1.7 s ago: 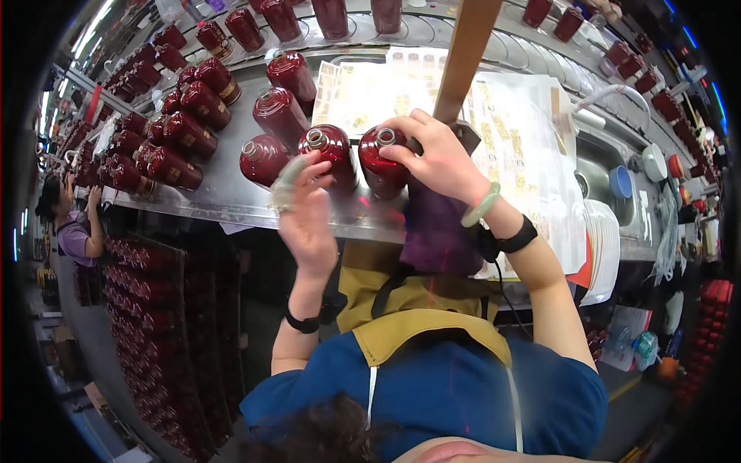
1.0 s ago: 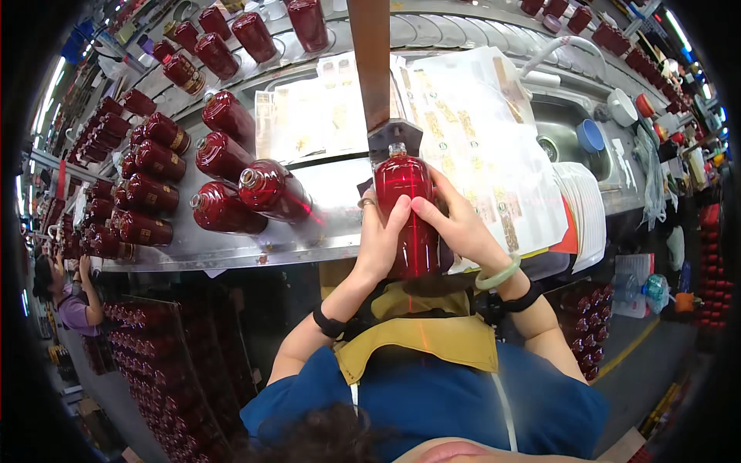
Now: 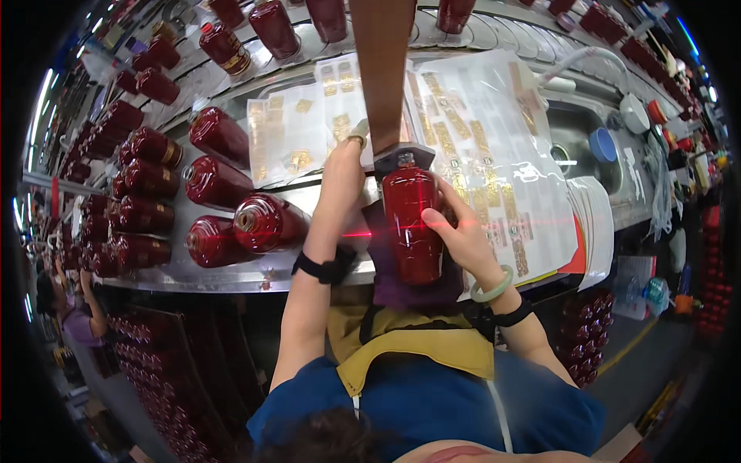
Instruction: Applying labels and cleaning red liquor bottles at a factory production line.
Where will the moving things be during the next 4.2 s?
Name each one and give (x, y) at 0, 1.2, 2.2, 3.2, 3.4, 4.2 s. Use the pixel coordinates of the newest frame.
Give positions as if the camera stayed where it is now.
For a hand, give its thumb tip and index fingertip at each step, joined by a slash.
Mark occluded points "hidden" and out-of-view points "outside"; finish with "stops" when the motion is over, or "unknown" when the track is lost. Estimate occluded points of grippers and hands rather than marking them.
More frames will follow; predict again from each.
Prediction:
red glass liquor bottle: (413, 222) (412, 225) (418, 174) hidden hidden (402, 217)
left hand: (351, 157)/(360, 136) (363, 172)/(359, 166) (430, 229)/(433, 208) (439, 216)/(402, 182) (443, 212)/(405, 183) (418, 222)/(384, 184)
right hand: (422, 214)/(431, 177) (412, 294)/(443, 205) (445, 167)/(434, 149) (429, 158)/(426, 144) (426, 162)/(421, 151) (413, 171)/(407, 162)

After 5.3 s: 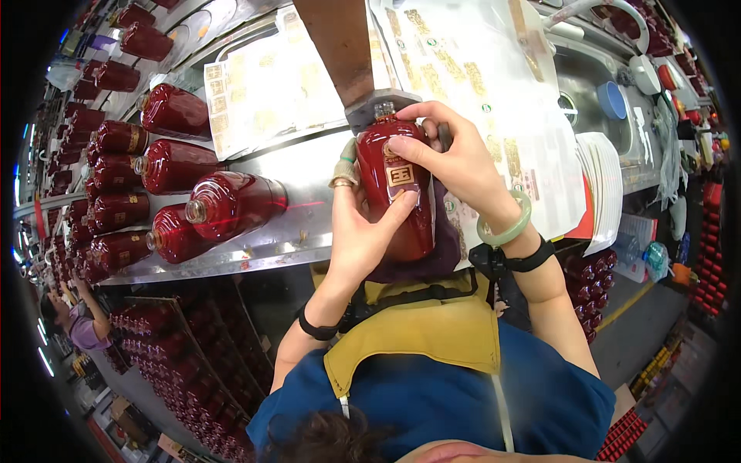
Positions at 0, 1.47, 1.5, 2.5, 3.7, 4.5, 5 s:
red glass liquor bottle: (396, 188) (397, 186) (397, 186) (400, 192) (398, 167) (397, 169) (373, 225)
gold character label: (398, 170) (400, 177) (401, 177) (403, 182) (404, 161) (391, 187) (381, 207)
dark green scraper: (443, 138) (451, 167) (451, 167) (390, 152) hidden (476, 93) (453, 101)
left hand: (411, 194)/(363, 143) (389, 175)/(361, 139) (389, 174)/(361, 139) (392, 172)/(358, 136) (312, 177)/(326, 146) (437, 256)/(447, 202) (323, 222)/(332, 148)
right hand: (391, 148)/(401, 124) (406, 173)/(417, 128) (406, 173)/(417, 128) (421, 141)/(403, 128) (404, 222)/(393, 214) (487, 102)/(481, 83) (410, 156)/(383, 148)

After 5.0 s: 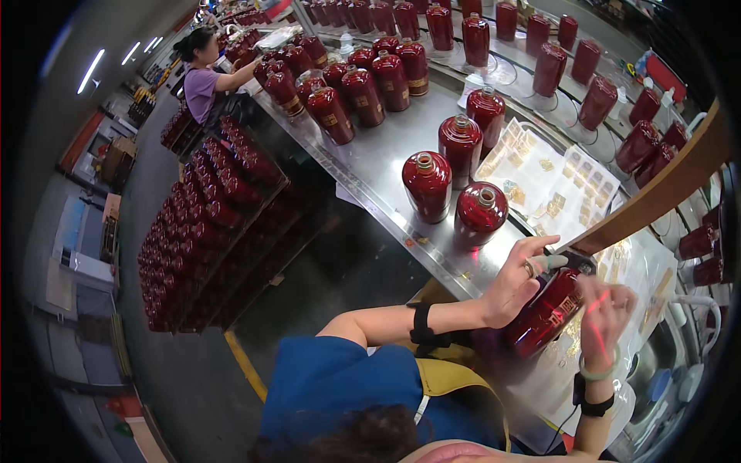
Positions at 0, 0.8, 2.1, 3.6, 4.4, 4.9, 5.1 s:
gold character label: (562, 308) (558, 304) (550, 306) (548, 296) (545, 294) (555, 297) (554, 294)
gold band label with green emblem: hidden hidden hidden (612, 324) (625, 328) (634, 349) (638, 345)
dark green scraper: (611, 297) (594, 286) (571, 313) hidden (621, 352) (616, 352) (614, 351)
left hand: (535, 284)/(556, 258) (541, 257)/(552, 263) (558, 293)/(561, 263) (543, 286)/(543, 258) (535, 277)/(538, 259) (511, 359)/(539, 279) (514, 343)/(535, 281)
right hand: (577, 301)/(576, 285) (591, 304)/(593, 298) (583, 308)/(594, 300) (617, 332)/(619, 324) (616, 345)/(618, 341) (632, 357)/(632, 367) (644, 346)/(639, 358)

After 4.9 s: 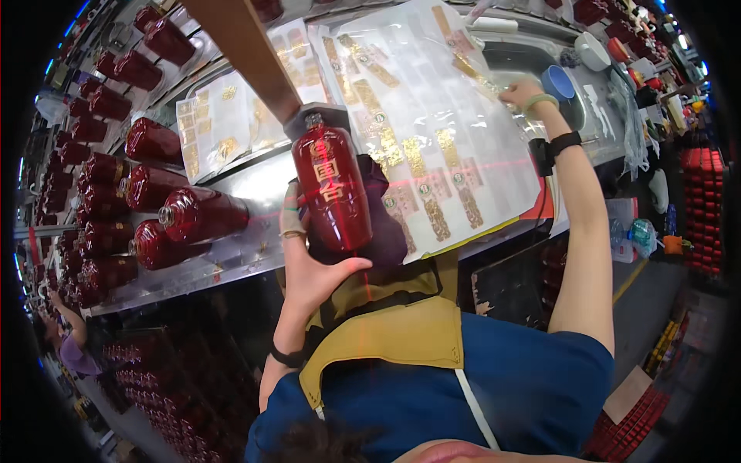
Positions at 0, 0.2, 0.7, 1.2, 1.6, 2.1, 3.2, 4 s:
gold band label with green emblem: (491, 88) (482, 84) (434, 140) (349, 242) (345, 212) stops
dark green scraper: (460, 117) (451, 123) (413, 151) (411, 217) (399, 196) stops
left hand: (365, 255)/(294, 184) (357, 236)/(298, 186) (313, 248)/(273, 170) (312, 254)/(310, 221) (314, 223)/(305, 192) (310, 215)/(300, 195) (314, 216)/(301, 187) (317, 216)/(301, 191)
right hand: (497, 95)/(510, 98) (488, 78)/(499, 90) (367, 166)/(386, 175) (374, 234)/(382, 228) (369, 207)/(376, 201) stops

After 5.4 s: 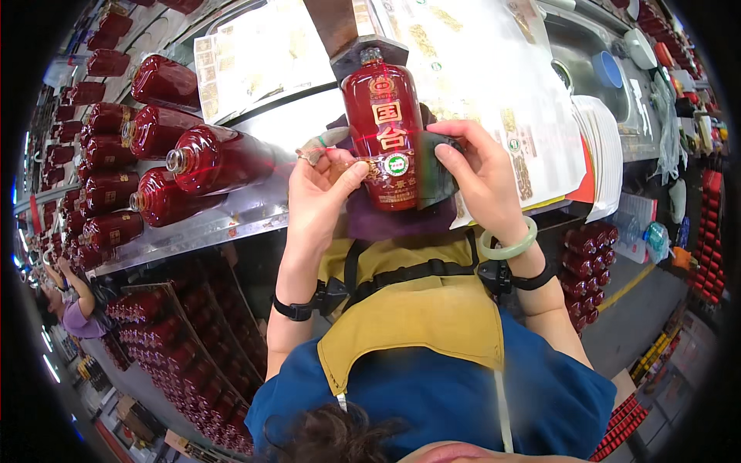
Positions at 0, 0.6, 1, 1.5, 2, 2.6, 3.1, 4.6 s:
gold character label: (387, 112) (386, 105) (387, 106) (389, 107) (386, 110) (392, 94) (348, 111) (349, 110)
gold band label with green emblem: (396, 164) (394, 156) (396, 158) (398, 160) (396, 161) (404, 150) (385, 162) (388, 161)
dark green scraper: (437, 166) (454, 157) (456, 151) (421, 192) (470, 156) (445, 162) (449, 151) (436, 143)
left hand: (362, 166)/(342, 144) (373, 177)/(344, 131) (380, 180)/(348, 131) (379, 178)/(350, 131) (401, 249)/(375, 171) (417, 225)/(389, 166) (395, 195)/(355, 145) (398, 189)/(353, 126)
right hand: (442, 146)/(436, 130) (415, 176)/(429, 143) (450, 147)/(456, 113) (428, 234)/(411, 223) (477, 165)/(469, 147) (400, 205)/(427, 113) (412, 161)/(421, 117) (445, 134)/(444, 120)

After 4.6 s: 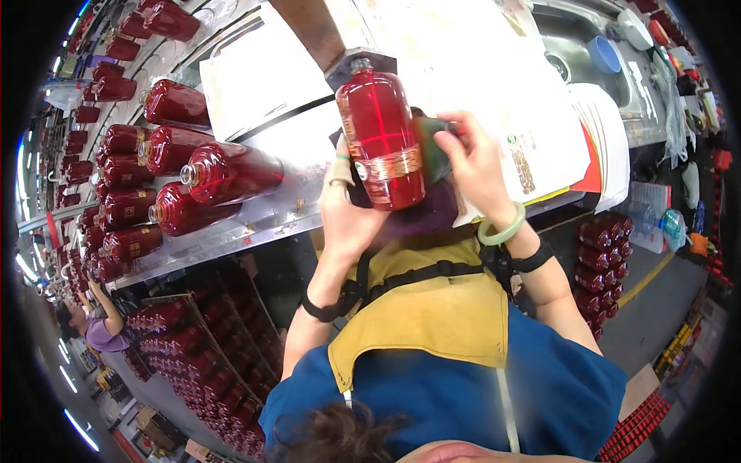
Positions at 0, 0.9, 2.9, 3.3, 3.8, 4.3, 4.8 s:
red glass liquor bottle: (381, 139) (382, 138) (380, 138) (382, 135) (375, 137) (374, 126) (377, 142)
gold character label: (346, 120) hidden hidden hidden hidden hidden (382, 93)
gold band label with green emblem: (388, 166) (385, 170) (404, 164) (378, 161) (386, 171) stops
dark green scraper: (433, 145) (428, 157) (403, 62) (394, 149) (367, 152) (365, 193) (359, 152)
left hand: (399, 192)/(352, 135) (397, 194)/(350, 146) (410, 221)/(364, 144) (402, 195)/(360, 154) (405, 198)/(333, 157) (392, 193)/(334, 153) (395, 196)/(344, 150)
right hand: (441, 135)/(439, 122) (436, 200)/(416, 195) (415, 95)/(400, 81) (418, 185)/(403, 179) (393, 150)/(380, 139) (401, 203)/(392, 199) (385, 139)/(380, 130)

